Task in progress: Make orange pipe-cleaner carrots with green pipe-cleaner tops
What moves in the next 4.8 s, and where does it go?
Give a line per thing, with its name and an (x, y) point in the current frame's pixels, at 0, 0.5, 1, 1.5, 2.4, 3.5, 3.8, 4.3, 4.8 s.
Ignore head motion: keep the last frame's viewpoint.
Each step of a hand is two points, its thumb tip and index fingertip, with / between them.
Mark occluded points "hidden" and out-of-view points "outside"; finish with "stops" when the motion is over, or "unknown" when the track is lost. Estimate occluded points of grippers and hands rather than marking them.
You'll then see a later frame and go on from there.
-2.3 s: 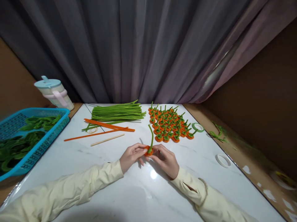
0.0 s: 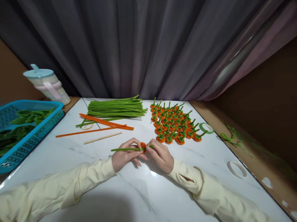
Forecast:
left hand: (145, 151)/(139, 150) (144, 151)/(136, 152) (141, 154)/(147, 146) (142, 154)/(141, 148) (141, 152)/(140, 145) (141, 155)/(143, 147) (141, 155)/(141, 147) (138, 154)/(141, 147) (141, 155)/(142, 148)
right hand: (149, 147)/(147, 153) (149, 147)/(149, 154) (146, 151)/(144, 156) (146, 154)/(143, 153) (150, 153)/(149, 149) (147, 153)/(145, 155) (149, 155)/(145, 157) (144, 157)/(149, 157) (148, 158)/(147, 159)

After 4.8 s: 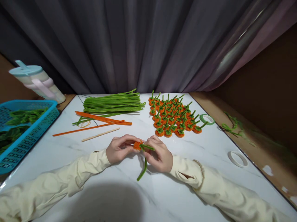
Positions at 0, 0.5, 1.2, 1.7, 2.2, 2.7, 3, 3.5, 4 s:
orange pipe-cleaner carrot with green stem: (138, 146) (138, 147) (139, 149) (139, 151) (138, 145) (138, 152) (138, 150) (136, 154) (142, 156)
left hand: (139, 150)/(139, 143) (138, 150)/(140, 143) (138, 152)/(140, 146) (138, 153)/(141, 147) (140, 143)/(140, 140) (142, 149)/(141, 148) (139, 144)/(142, 145) (143, 141)/(142, 152) (148, 164)/(146, 160)
right hand: (146, 153)/(146, 154) (146, 153)/(144, 149) (148, 154)/(143, 156) (143, 150)/(142, 155) (147, 147)/(142, 146) (145, 147)/(146, 154) (147, 149)/(144, 152) (141, 152)/(140, 153) (153, 157)/(154, 153)

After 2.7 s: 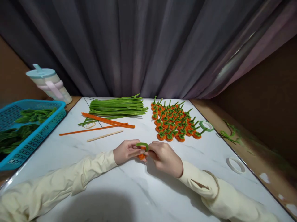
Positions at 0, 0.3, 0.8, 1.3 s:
left hand: (146, 151)/(144, 150) (143, 146)/(145, 148) (146, 144)/(145, 155) (151, 166)/(148, 162)
right hand: (148, 150)/(149, 156) (151, 151)/(147, 154) (145, 154)/(144, 155) (156, 159)/(156, 155)

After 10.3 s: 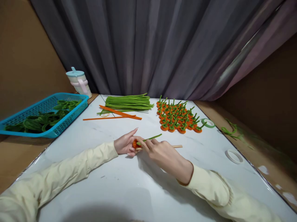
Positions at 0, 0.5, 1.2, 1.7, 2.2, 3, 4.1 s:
orange pipe-cleaner carrot with green stem: (136, 144) (137, 145) (137, 141) (139, 141) (139, 137) (139, 137) (141, 139)
wooden stick: (162, 147) (163, 145) hidden hidden hidden hidden (148, 139)
left hand: (139, 129)/(144, 142) (140, 128)/(143, 143) (142, 130)/(144, 138) (140, 135)/(144, 134) (140, 131)/(142, 135) (140, 132)/(140, 134) (141, 135)/(142, 134)
right hand: (150, 148)/(140, 138) (151, 148)/(150, 150) (148, 147)/(141, 140) (146, 150)/(138, 146) (149, 144)/(141, 136) (147, 144)/(143, 139) (147, 140)/(146, 145)

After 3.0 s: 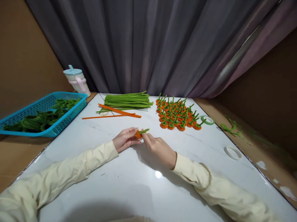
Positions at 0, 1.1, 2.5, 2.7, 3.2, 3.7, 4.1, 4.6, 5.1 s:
orange pipe-cleaner carrot with green stem: (139, 134) (140, 137) (138, 134) (139, 134) (137, 132) (141, 139) stops
wooden stick: hidden (147, 137) (163, 147) (164, 148) (144, 134) (151, 139) (158, 144) (155, 140) (152, 137)
left hand: (140, 130)/(140, 132) (141, 133)/(141, 132) (141, 136)/(143, 131) (141, 133)/(143, 132) (138, 127)/(141, 129) (142, 137)/(145, 133) (143, 139)/(147, 137) (138, 137)/(144, 133) (138, 137)/(145, 137)
right hand: (147, 141)/(142, 137) (146, 137)/(146, 142) (144, 136)/(145, 138) (144, 137)/(143, 138) (146, 133)/(145, 129) (143, 137)/(144, 139) (146, 137)/(144, 141) (144, 136)/(145, 140) (142, 137)/(144, 140)

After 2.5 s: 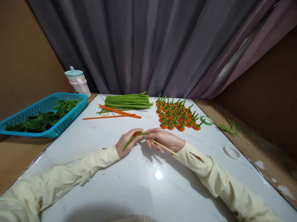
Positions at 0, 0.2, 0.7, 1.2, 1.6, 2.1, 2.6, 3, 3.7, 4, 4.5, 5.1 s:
orange pipe-cleaner carrot with green stem: (138, 134) (139, 134) (137, 133) (142, 139) (143, 141) (141, 139) (141, 139) (141, 137) (139, 133) (140, 133) (139, 136) (139, 137)
wooden stick: (163, 147) (164, 148) (144, 135) (151, 139) (158, 144) (155, 140) (152, 137) (150, 135) (154, 135) (148, 140) (144, 152) (150, 143)
left hand: (142, 136)/(143, 131) (141, 134)/(143, 132) (138, 128)/(141, 129) (143, 137)/(145, 133) (144, 139)/(147, 137) (139, 137)/(145, 133) (139, 138)/(145, 137) (140, 131)/(141, 132) (142, 137)/(140, 131) (140, 138)/(139, 133) (140, 140)/(142, 134) (141, 141)/(143, 134)
right hand: (144, 136)/(145, 139) (144, 137)/(143, 138) (146, 133)/(145, 130) (144, 137)/(145, 140) (147, 137)/(145, 141) (144, 136)/(145, 140) (143, 137)/(144, 140) (151, 132)/(151, 134) (155, 138)/(150, 135) (146, 139)/(140, 139) (141, 155)/(135, 146) (147, 144)/(147, 148)

